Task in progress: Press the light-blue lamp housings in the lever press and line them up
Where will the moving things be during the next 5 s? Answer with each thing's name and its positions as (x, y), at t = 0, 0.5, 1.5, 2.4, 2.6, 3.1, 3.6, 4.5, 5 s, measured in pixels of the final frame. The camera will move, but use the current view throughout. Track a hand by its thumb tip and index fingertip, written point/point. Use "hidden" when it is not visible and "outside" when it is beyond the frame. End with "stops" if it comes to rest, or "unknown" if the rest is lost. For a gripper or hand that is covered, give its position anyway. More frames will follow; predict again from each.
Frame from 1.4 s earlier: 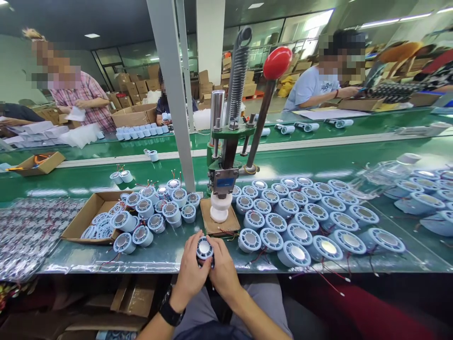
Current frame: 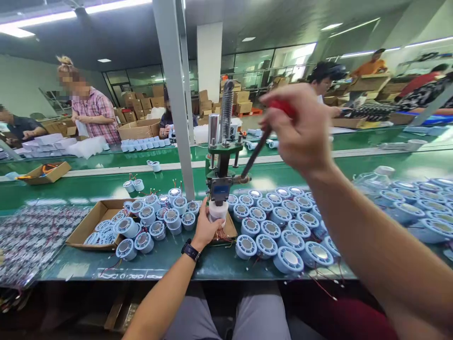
press lever with red knob: (263, 140) (251, 129) (251, 129) (251, 129) (251, 129) (251, 129) (251, 129) (248, 133) (279, 202)
light-blue lamp housing: (217, 213) (229, 254) (360, 242) stops
light-blue slotted ring cover: (223, 232) (229, 252) (363, 240) stops
light-blue lamp housing: hidden hidden (191, 249) (217, 265) (227, 265) (228, 263) (207, 257) (212, 216) (218, 215)
light-blue slotted ring cover: hidden hidden hidden hidden (120, 217) (201, 259) (207, 253) (212, 213) hidden
left hand: (224, 220)/(209, 197) (225, 266)/(213, 229) (200, 254)/(190, 245) unknown
right hand: (269, 114)/(258, 106) (222, 265)/(226, 240) (267, 252)/(266, 235) (216, 270)/(212, 262) (227, 273)/(221, 264) (228, 272)/(222, 260) (211, 265)/(210, 243) (263, 74)/(246, 89) (297, 221)/(272, 212)

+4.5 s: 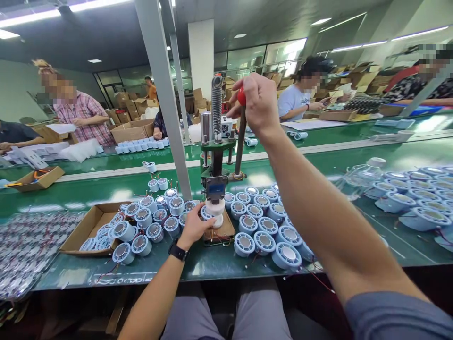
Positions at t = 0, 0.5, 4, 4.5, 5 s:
press lever with red knob: (241, 130) (273, 200) (243, 128) stops
light-blue lamp housing: (209, 215) (214, 214) hidden (368, 235) (368, 235)
light-blue slotted ring cover: (208, 212) hidden hidden (369, 233) (369, 233)
light-blue lamp housing: (183, 221) (183, 221) (183, 221) (184, 221) (190, 238)
light-blue slotted ring cover: hidden hidden (109, 242) (173, 260) (174, 256)
left hand: (213, 218)/(209, 204) (221, 223)/(212, 201) (119, 239)/(124, 232) (161, 267)/(173, 258) (175, 261)/(177, 252)
right hand: (252, 68)/(237, 85) (291, 219)/(266, 210) unknown

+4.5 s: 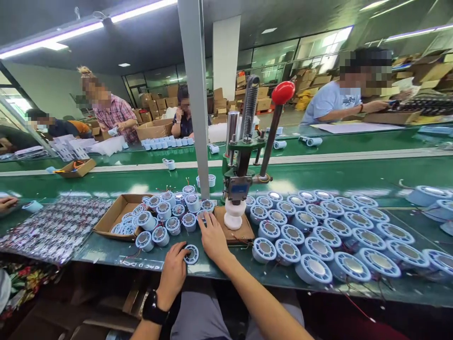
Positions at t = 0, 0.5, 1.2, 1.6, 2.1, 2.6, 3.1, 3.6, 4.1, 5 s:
light-blue lamp housing: (203, 218) (208, 235) (213, 251) (234, 261) (232, 261) (237, 264) (243, 258) (243, 261) (243, 262) (235, 260)
light-blue slotted ring cover: (190, 254) (191, 250) (195, 246) (199, 246) (199, 245) (200, 244) (200, 244) (195, 244) (195, 244) (202, 246)
light-blue lamp housing: (189, 222) (189, 222) (189, 222) (189, 222) (209, 229) (205, 224) (205, 224) (205, 224) (193, 221) (193, 221)
left hand: (178, 258)/(190, 253) (192, 256)/(194, 247) (197, 253)/(197, 244) (199, 253)/(198, 241) (203, 239)/(215, 231) (209, 256)/(208, 245) (201, 253)/(203, 244) (214, 241)/(222, 231) (213, 232)/(207, 213) (203, 253)/(202, 233)
right hand: (207, 233)/(198, 218) (211, 249)/(202, 234) (220, 262)/(209, 256) (232, 266)/(233, 265) (232, 267)/(229, 262) (234, 268)/(233, 263) (237, 261)/(237, 255) (240, 267)/(238, 260) (240, 267)/(238, 260) (234, 269)/(233, 250)

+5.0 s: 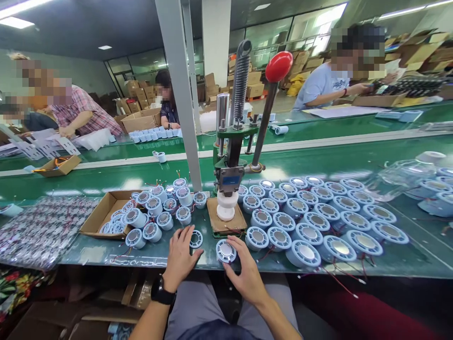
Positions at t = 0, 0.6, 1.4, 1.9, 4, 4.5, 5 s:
press lever with red knob: (267, 109) (267, 109) (258, 117) (290, 208) (264, 117) stops
light-blue lamp housing: (226, 251) (218, 249) (222, 205) (226, 205) hidden hidden hidden
light-blue slotted ring cover: (195, 239) (219, 246) (222, 202) hidden hidden hidden hidden
left hand: (195, 246)/(194, 226) (217, 255)/(216, 229) (227, 210)/(222, 195) (231, 215)/(223, 195) (125, 216)/(126, 214) (123, 214)/(123, 214) (120, 207)/(117, 207)
right hand: (226, 259)/(225, 241) (221, 255)/(224, 233) (271, 40)/(255, 63) (307, 249)/(298, 236) (264, 161)/(267, 154) (266, 145)/(274, 156) (229, 251)/(230, 239)

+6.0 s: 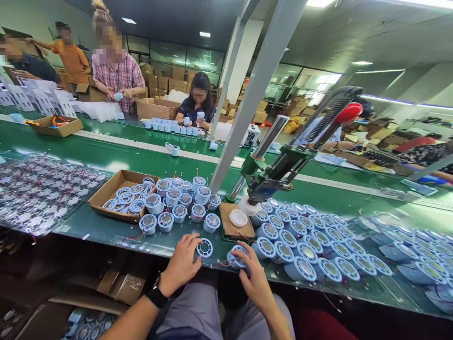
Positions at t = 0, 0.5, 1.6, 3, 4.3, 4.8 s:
light-blue lamp housing: (238, 257) (230, 256) (233, 248) (246, 233) hidden hidden
light-blue slotted ring cover: (204, 247) (229, 253) (235, 245) (247, 230) hidden hidden
light-blue lamp housing: (212, 223) (212, 223) (212, 223) (212, 223) (212, 223) (220, 250)
left hand: (197, 257)/(206, 245) (227, 265)/(229, 238) (237, 254)/(235, 234) (250, 245)/(231, 207) unknown
right hand: (240, 270)/(230, 255) (228, 262)/(232, 239) (301, 211)/(306, 185) (299, 215)/(311, 193) unknown

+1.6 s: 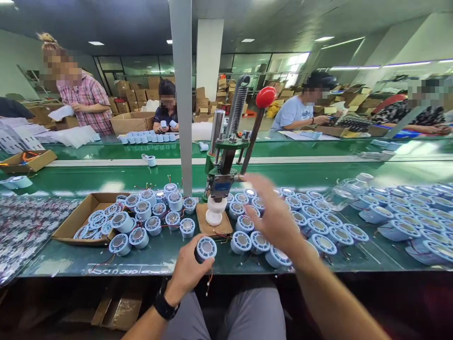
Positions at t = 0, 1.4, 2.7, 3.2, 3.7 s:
light-blue lamp housing: (205, 250) (216, 232) hidden hidden hidden
light-blue slotted ring cover: (207, 247) (217, 229) hidden hidden hidden
light-blue lamp housing: (187, 228) (187, 228) (187, 228) (198, 255) (210, 257)
light-blue slotted ring cover: hidden hidden hidden (121, 241) (189, 247)
left hand: (208, 256)/(206, 235) (221, 244)/(200, 209) unknown
right hand: (245, 202)/(239, 177) (244, 207)/(248, 183) unknown

